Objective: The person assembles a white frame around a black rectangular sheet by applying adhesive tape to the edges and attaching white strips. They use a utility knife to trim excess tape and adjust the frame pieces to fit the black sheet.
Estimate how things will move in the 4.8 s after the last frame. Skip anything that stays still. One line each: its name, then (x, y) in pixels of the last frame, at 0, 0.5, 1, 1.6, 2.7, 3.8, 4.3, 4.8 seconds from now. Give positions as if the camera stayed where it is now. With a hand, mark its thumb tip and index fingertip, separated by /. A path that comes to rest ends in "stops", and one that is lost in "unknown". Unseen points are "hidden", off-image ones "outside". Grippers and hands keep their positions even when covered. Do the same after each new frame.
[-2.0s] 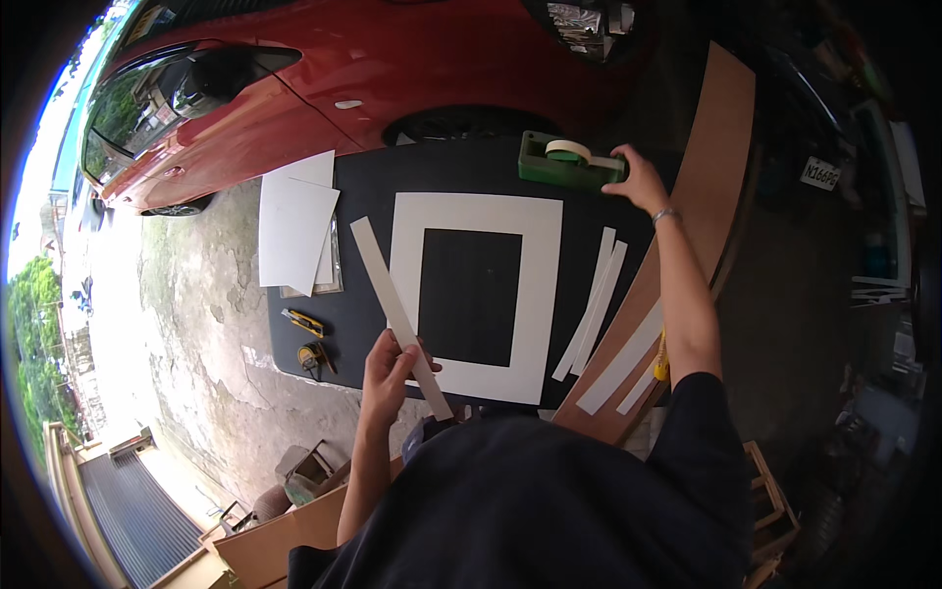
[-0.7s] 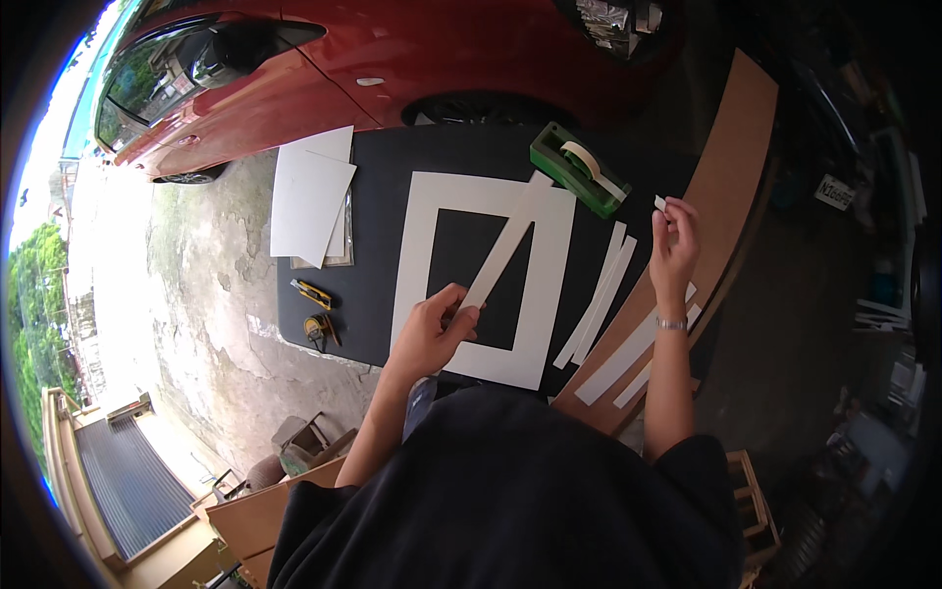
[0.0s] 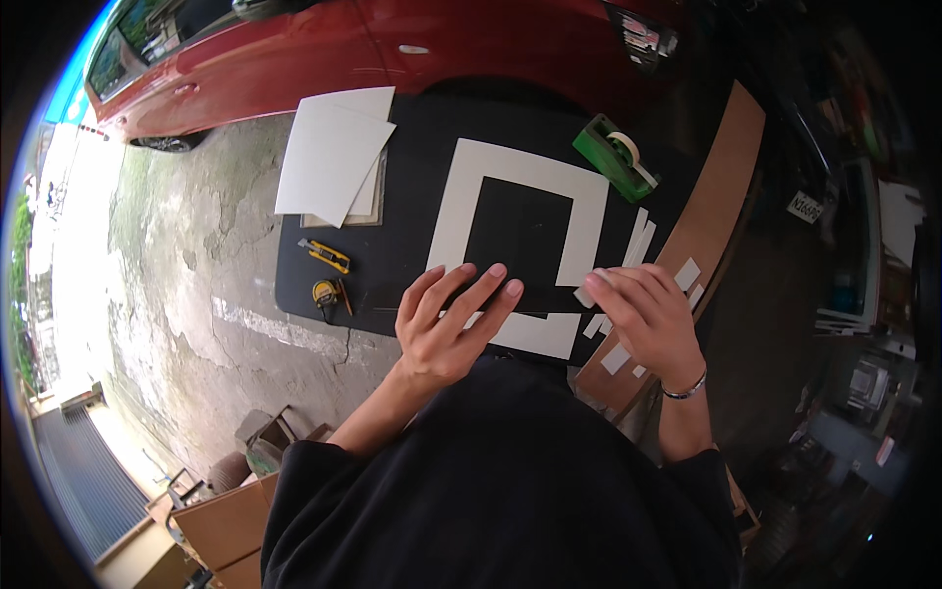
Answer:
black-and-white mat board strip: (493, 299) (474, 239) (523, 289) (529, 296) (531, 287) (522, 299) (519, 294) (517, 287)
piece of masking tape: (584, 296) (741, 264) (558, 264) (554, 277) (549, 268) (527, 279) (528, 275) (525, 272)
left hand: (496, 300)/(510, 288) (457, 290)/(458, 281) (523, 348)/(514, 265) (516, 322)/(516, 294) (520, 316)/(516, 274) (515, 295)/(512, 260) (510, 289)/(505, 253) (511, 284)/(505, 248)
right hand: (595, 312)/(590, 276) (713, 287)/(740, 251) (565, 263)/(562, 253) (559, 276)/(558, 271) (554, 258)/(558, 264) (533, 270)/(541, 270) (532, 266)/(542, 267) (523, 263)/(539, 263)

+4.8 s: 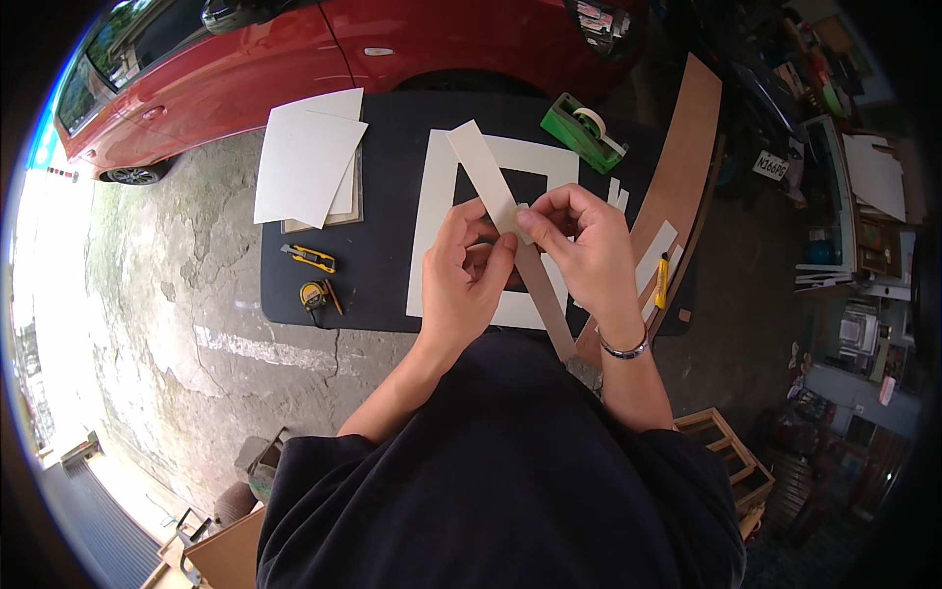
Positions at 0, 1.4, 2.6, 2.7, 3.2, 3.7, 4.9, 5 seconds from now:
black-and-white mat board strip: (515, 240) (475, 236) (532, 184) (527, 185) (487, 199) (480, 203) (524, 222) (522, 230)
piece of masking tape: (521, 224) (444, 226) (500, 169) (503, 167) (486, 165) (487, 168) (464, 212) (456, 217)
piece of masking tape: hidden (605, 150) (572, 243) (562, 250) (534, 269) (525, 275) (535, 260) (533, 261)
left hand: (508, 237)/(499, 205) (496, 263)/(492, 261) (555, 225)/(547, 213) (549, 228)/(543, 217) (509, 245)/(506, 232) (504, 255)/(500, 242) (502, 245)/(493, 244) (499, 243)/(493, 244)
right hand: (519, 215)/(532, 215) (610, 144)/(607, 150) (578, 237)/(576, 240) (569, 243)/(568, 247) (539, 259)/(540, 264) (524, 267)/(535, 269) (562, 280)/(564, 277) (561, 282)/(562, 277)

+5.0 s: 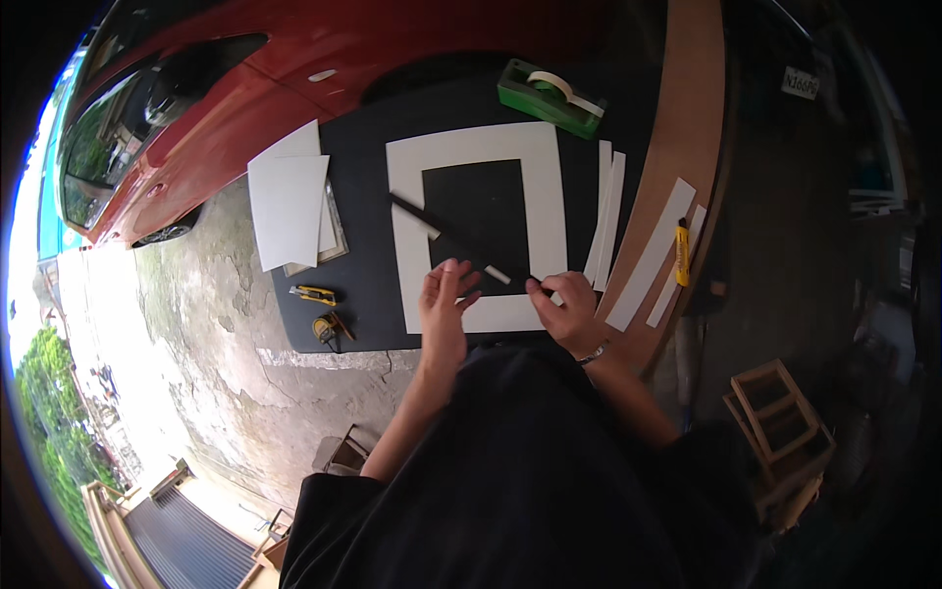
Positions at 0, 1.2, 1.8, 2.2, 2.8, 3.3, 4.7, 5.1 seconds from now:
black-and-white mat board strip: (471, 247) (469, 224) stops
black-and-white mat board strip: hidden (555, 208) (479, 267) (464, 286) (410, 291) (416, 301) (523, 328) (531, 316)
piece of masking tape: (427, 230) (461, 201) stops
piece of masking tape: (497, 274) hidden hidden hidden hidden hidden (467, 259) (467, 259)
left hand: (453, 264)/(456, 260) (516, 230)/(513, 214) (434, 253)/(439, 217) (419, 290)/(410, 241) (363, 238)/(375, 222) (369, 245)/(385, 232) (479, 325)/(477, 328) (482, 319)/(482, 323)
right hand: (535, 290)/(532, 287) (587, 262)/(591, 249) (550, 331)/(547, 330) (529, 350)/(524, 348) (482, 407)/(498, 329) (462, 386)/(471, 351) (574, 323)/(579, 318) (583, 306)/(587, 301)

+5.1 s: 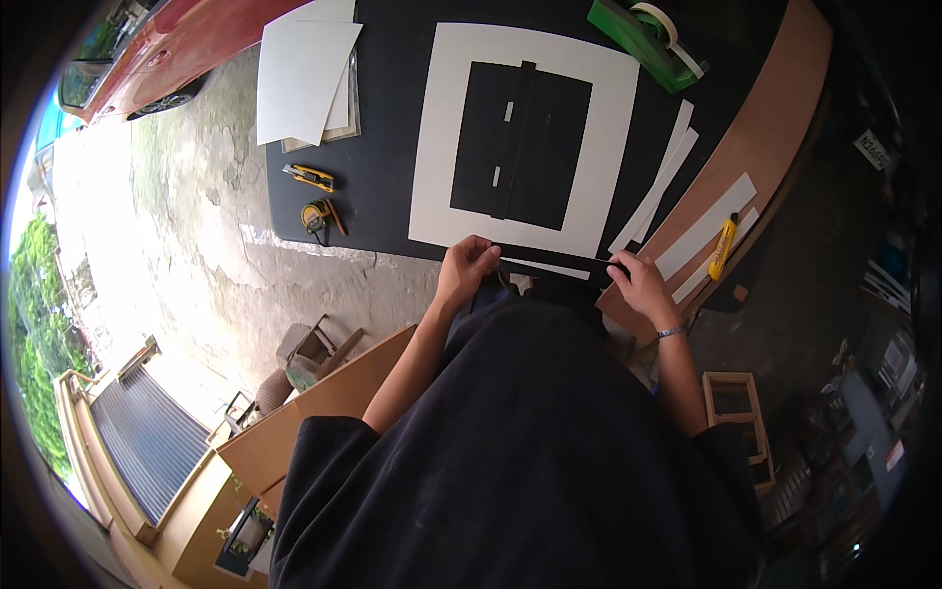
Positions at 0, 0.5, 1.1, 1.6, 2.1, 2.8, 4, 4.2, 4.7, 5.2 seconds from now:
black-and-white mat board strip: (514, 143) (514, 143) (513, 135) (518, 119) (516, 107) (578, 186) (517, 185) (528, 198) (529, 212) (530, 204)
black-and-white mat board strip: (551, 259) (597, 209) (593, 201) (620, 153) (637, 148) (731, 56) (740, 132) (751, 152) (742, 160) (785, 180)
piece of masking tape: (509, 112) (509, 112) (510, 111) (530, 75) (549, 111) (574, 166) (497, 161) (504, 176) (497, 199) (498, 186)
piece of masking tape: (496, 177) (496, 177) (495, 183) (500, 166) (500, 198) (500, 247) hidden hidden hidden hidden
left hand: (496, 248)/(493, 252) (504, 214)/(481, 201) (504, 212)/(493, 213) (476, 201)/(488, 222) (469, 203)/(487, 227) (472, 286)/(470, 291) (504, 203)/(491, 204) (503, 218)/(485, 216) (495, 244)/(476, 236) (495, 235)/(476, 227)
right hand: (610, 267)/(615, 263) (631, 247)/(633, 253) (631, 238)/(633, 243) (659, 211)/(655, 214) (669, 206)/(663, 209) (645, 124)/(616, 119) (725, 156)/(702, 151) (732, 160)/(725, 156) (743, 161)/(734, 158) (777, 151)/(763, 143)

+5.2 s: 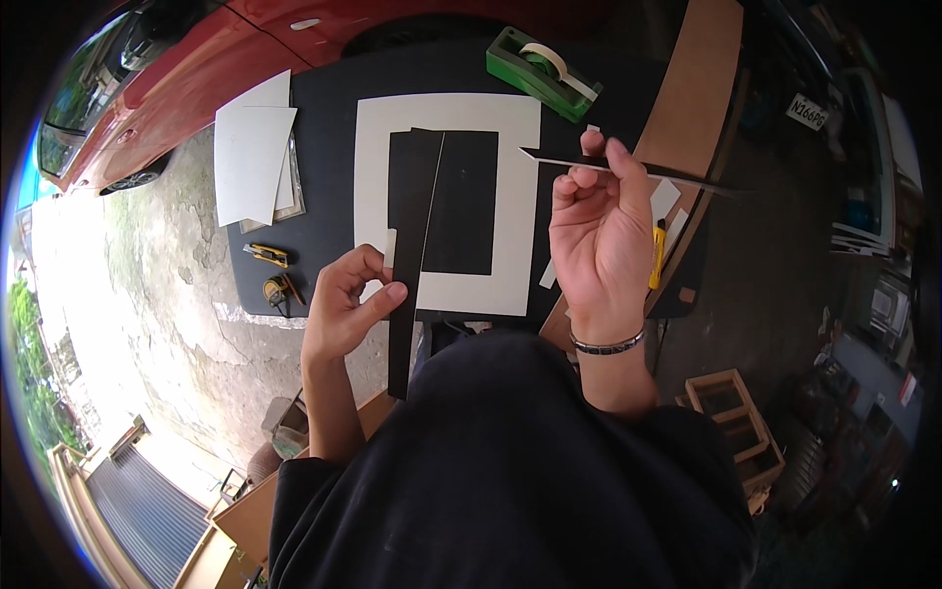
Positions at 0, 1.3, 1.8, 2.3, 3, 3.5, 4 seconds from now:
black-and-white mat board strip: (408, 258) (432, 252) (441, 264) (448, 257) (455, 255) stops
black-and-white mat board strip: (645, 172) (644, 194) (645, 198) (646, 195) stops
piece of masking tape: (390, 247) (406, 252) (416, 262) (421, 260) (428, 259) stops
left hand: (401, 288)/(387, 284) (419, 294)/(396, 294) (426, 301)/(401, 302) (430, 299)/(408, 300) (438, 298)/(415, 299) stops
right hand: (628, 148)/(614, 146) (622, 176)/(565, 199) (623, 185)/(552, 210) (628, 178)/(559, 210) (635, 176)/(567, 208) stops

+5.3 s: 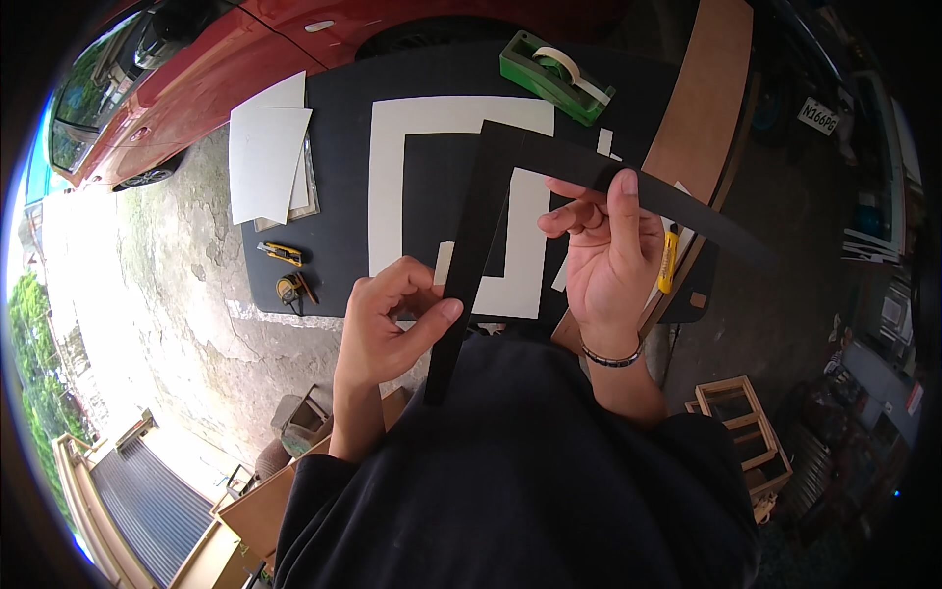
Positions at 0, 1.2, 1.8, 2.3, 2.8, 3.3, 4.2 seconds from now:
black-and-white mat board strip: (468, 259) (425, 272) (402, 305) (401, 280) (420, 268) (409, 256) (405, 252)
black-and-white mat board strip: (656, 196) (608, 377) (621, 347) (565, 300) (549, 288) (572, 285) (595, 316)
piece of masking tape: (443, 262) (413, 204) (392, 266) hidden hidden hidden hidden
piece of masking tape: hidden (405, 340) (384, 353) (366, 364) (380, 354) (373, 346) (368, 344)
left hand: (453, 301)/(431, 302) (411, 242)/(415, 240) (387, 309)/(394, 300) (388, 289)/(391, 277) (403, 275)/(408, 265) (398, 267)/(400, 256) (393, 269)/(395, 258)
right hand: (641, 185)/(577, 192) (657, 267)/(718, 234) (551, 324)/(545, 306) (467, 357)/(482, 336) (462, 360)/(477, 330) (491, 358)/(506, 324) (510, 340)/(526, 322)

